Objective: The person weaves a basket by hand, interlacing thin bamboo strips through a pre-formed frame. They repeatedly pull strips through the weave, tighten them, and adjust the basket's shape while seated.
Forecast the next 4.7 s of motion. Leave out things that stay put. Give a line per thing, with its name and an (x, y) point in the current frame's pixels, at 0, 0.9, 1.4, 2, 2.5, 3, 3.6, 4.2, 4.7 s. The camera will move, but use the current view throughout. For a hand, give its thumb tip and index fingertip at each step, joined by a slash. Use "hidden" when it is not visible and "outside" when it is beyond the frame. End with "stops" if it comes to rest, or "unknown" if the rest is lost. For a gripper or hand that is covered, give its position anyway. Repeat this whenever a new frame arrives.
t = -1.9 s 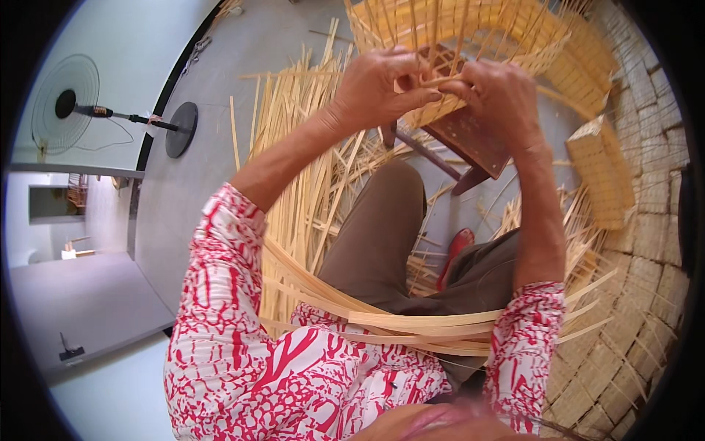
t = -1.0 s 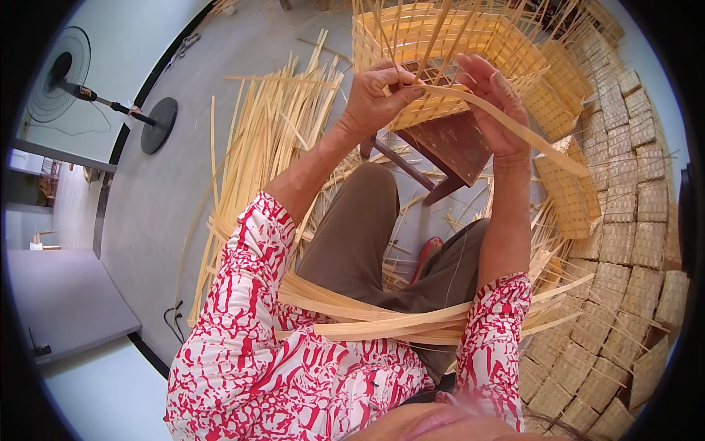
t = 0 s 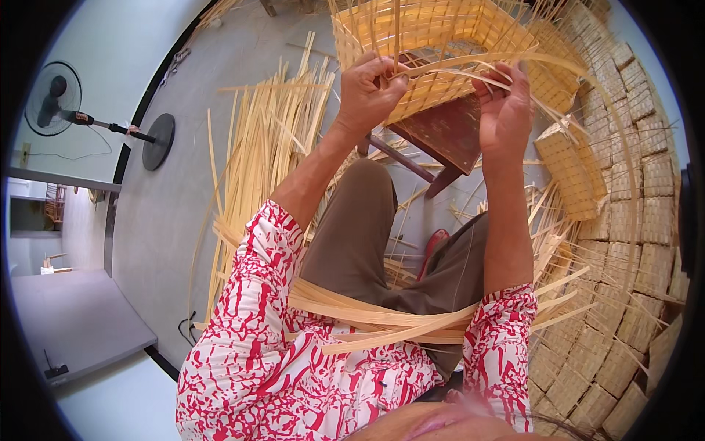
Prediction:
unfinished woven bamboo basket: (432, 53) (424, 61) (427, 55) (425, 52) (417, 58) (398, 56) (394, 53) (399, 62) (398, 63)
long bamboo weaving strip: (556, 64) (515, 86) (517, 107) (516, 49) (513, 79) (514, 102) (519, 154) (531, 163) (509, 99)
left hand: (401, 77)/(401, 75) (383, 90)/(389, 76) (433, 73)/(432, 65) (434, 58)/(432, 56) (413, 62)/(416, 48) (440, 76)/(440, 67) (446, 91)/(446, 79) (445, 85)/(445, 77) (448, 60)/(446, 56)
right hand: (517, 67)/(501, 61) (493, 97)/(494, 86) (480, 93)/(478, 79) (458, 86)/(447, 68) (503, 102)/(498, 95) (508, 96)/(509, 89) (471, 70)/(468, 36) (520, 69)/(516, 61) (541, 114)/(527, 105)

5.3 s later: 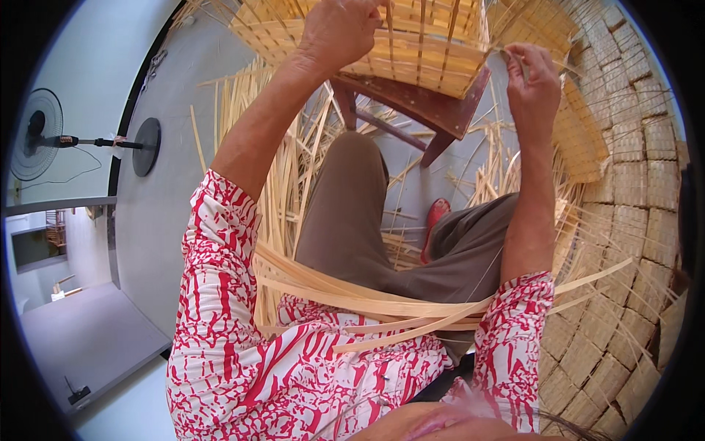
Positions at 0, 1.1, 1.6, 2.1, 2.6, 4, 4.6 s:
unfinished woven bamboo basket: (380, 39) (408, 74) (415, 80) (412, 82) (410, 83) (390, 57) (371, 29)
long bamboo weaving strip: (490, 49) (437, 54) (442, 50) (438, 51) (430, 62) (399, 79) (472, 48)
left hand: (382, 20)/(382, 12) (416, 51)/(410, 54) (419, 55)/(412, 52) (414, 52)/(406, 54) (413, 64)/(405, 61) (392, 91)/(384, 75) (373, 76)/(369, 67)
right hand: (509, 55)/(512, 47) (435, 68)/(432, 61) (435, 63)/(437, 56) (431, 71)/(432, 63) (430, 64)/(438, 59) (414, 76)/(422, 69) (478, 46)/(466, 39)

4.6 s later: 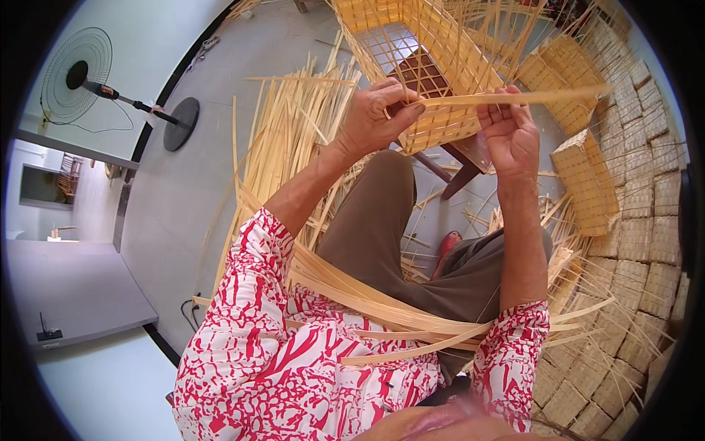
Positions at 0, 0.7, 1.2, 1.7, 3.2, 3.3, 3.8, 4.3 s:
unfinished woven bamboo basket: (424, 66) (419, 54) (424, 57) (423, 54) (420, 77) (411, 73) (445, 69) (446, 68)
long bamboo weaving strip: (507, 98) (499, 171) (508, 162) (504, 87) (480, 99) (477, 97) (492, 102) (512, 118)
left hand: (419, 109)/(417, 99) (438, 102)/(440, 91) (432, 104)/(434, 95) (425, 94)/(420, 91) (373, 91)/(365, 55) (374, 93)/(344, 51) (386, 50)/(384, 36) (452, 97)/(450, 68)
right hand: (512, 96)/(503, 88) (494, 70)/(478, 73) (527, 75)/(510, 70) (542, 77)/(527, 79) (506, 114)/(500, 106) (507, 111)/(500, 103) (513, 115)/(505, 107) (498, 110)/(493, 104)

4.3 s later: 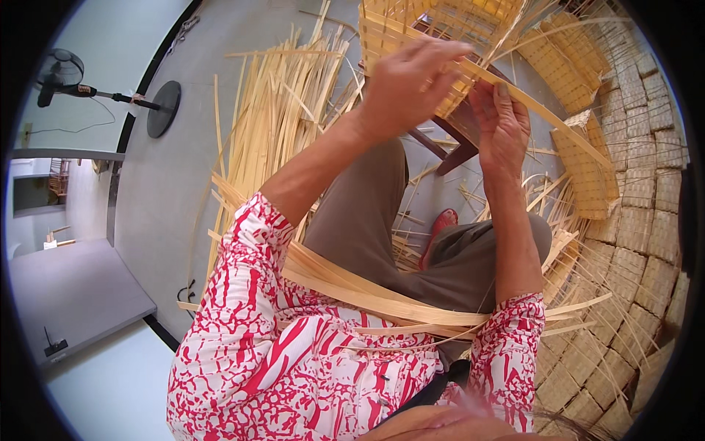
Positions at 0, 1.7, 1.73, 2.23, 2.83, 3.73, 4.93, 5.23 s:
unfinished woven bamboo basket: (446, 39) (440, 41) (440, 40) (437, 80) (440, 81) (457, 29) (450, 18) (454, 26)
long bamboo weaving strip: (518, 96) (480, 86) (479, 89) (433, 109) (433, 106) (486, 51) (489, 146) (490, 99)
left hand: (453, 70)/(451, 38) (446, 69)/(440, 60) (447, 72)/(441, 62) (422, 109)/(419, 104) (423, 109)/(423, 93) (414, 71)/(404, 68) (422, 76)/(411, 68) (420, 77)/(408, 70)
right hand: (503, 87)/(497, 80) (460, 81)/(470, 80) (462, 79)/(472, 76) (436, 105)/(465, 101) (431, 103)/(465, 94) (501, 65)/(488, 58) (477, 43)/(468, 44) (500, 59)/(480, 51)

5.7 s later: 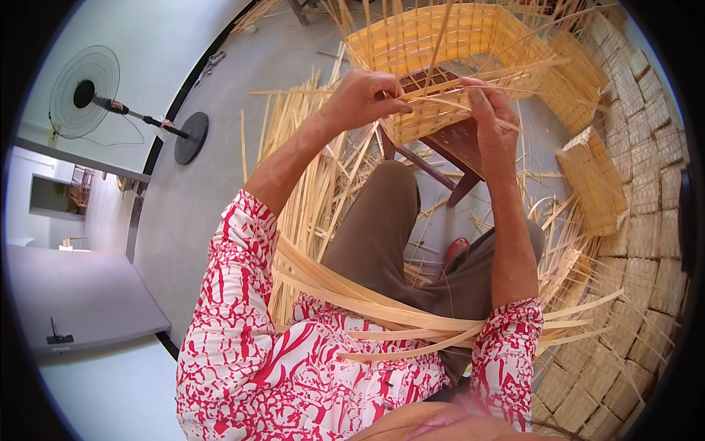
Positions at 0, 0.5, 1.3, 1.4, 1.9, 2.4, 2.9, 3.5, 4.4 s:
unfinished woven bamboo basket: (446, 64) (439, 72) (440, 75) (439, 69) (443, 65) (438, 58) (436, 58) (438, 71) (428, 75)
long bamboo weaving strip: (474, 79) (464, 68) (460, 87) (458, 82) (473, 87) (483, 108) (488, 73) (486, 80) (485, 100)
left hand: (409, 107)/(400, 101) (361, 96)/(358, 94) (364, 88)/(361, 85) (364, 83)/(359, 75) (429, 99)/(432, 85) (437, 88)/(435, 81) (444, 74)/(441, 68) (431, 73)/(435, 71) (454, 86)/(454, 83)
right hand: (470, 93)/(469, 80) (490, 75)/(484, 69) (485, 90)/(485, 90) (487, 88)/(487, 87) (486, 96)/(487, 89) (465, 77)/(460, 60) (485, 74)/(480, 71) (495, 90)/(489, 85) (490, 101)/(488, 92)

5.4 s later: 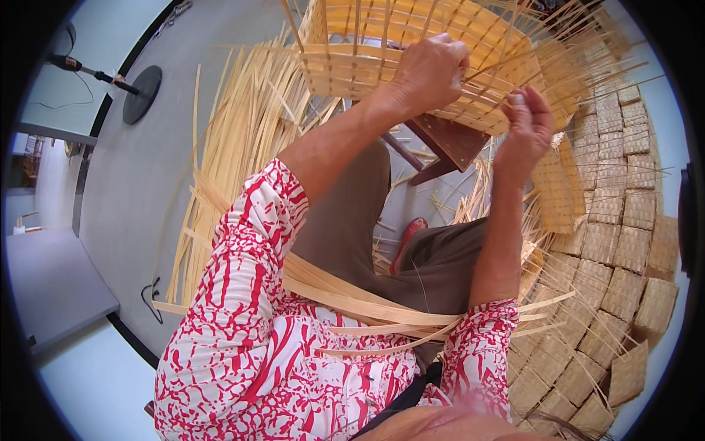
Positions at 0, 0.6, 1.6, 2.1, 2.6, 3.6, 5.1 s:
unfinished woven bamboo basket: (430, 61) (430, 92) (424, 63) (451, 93) (436, 94) (400, 98) (400, 98)
long bamboo weaving strip: (490, 88) (482, 89) (436, 71) hidden hidden hidden hidden
bundle of bamboo strips: (374, 309) (374, 309) (374, 309) (374, 309) (374, 309) (393, 272) (364, 270)
flat bamboo strip: (402, 347) (402, 347) (402, 347) (402, 347) (402, 347) (440, 314) (469, 150)
left hand: (458, 64)/(459, 64) (459, 73)/(458, 74) (342, 23)/(329, 12) (336, 7)/outside (319, 243)/(317, 237) (354, 270)/(365, 258) (355, 38)/(353, 31)
right hand: (520, 97)/(526, 87) (513, 85)/(514, 90) (500, 96)/(497, 94) (507, 100)/(505, 93) unknown

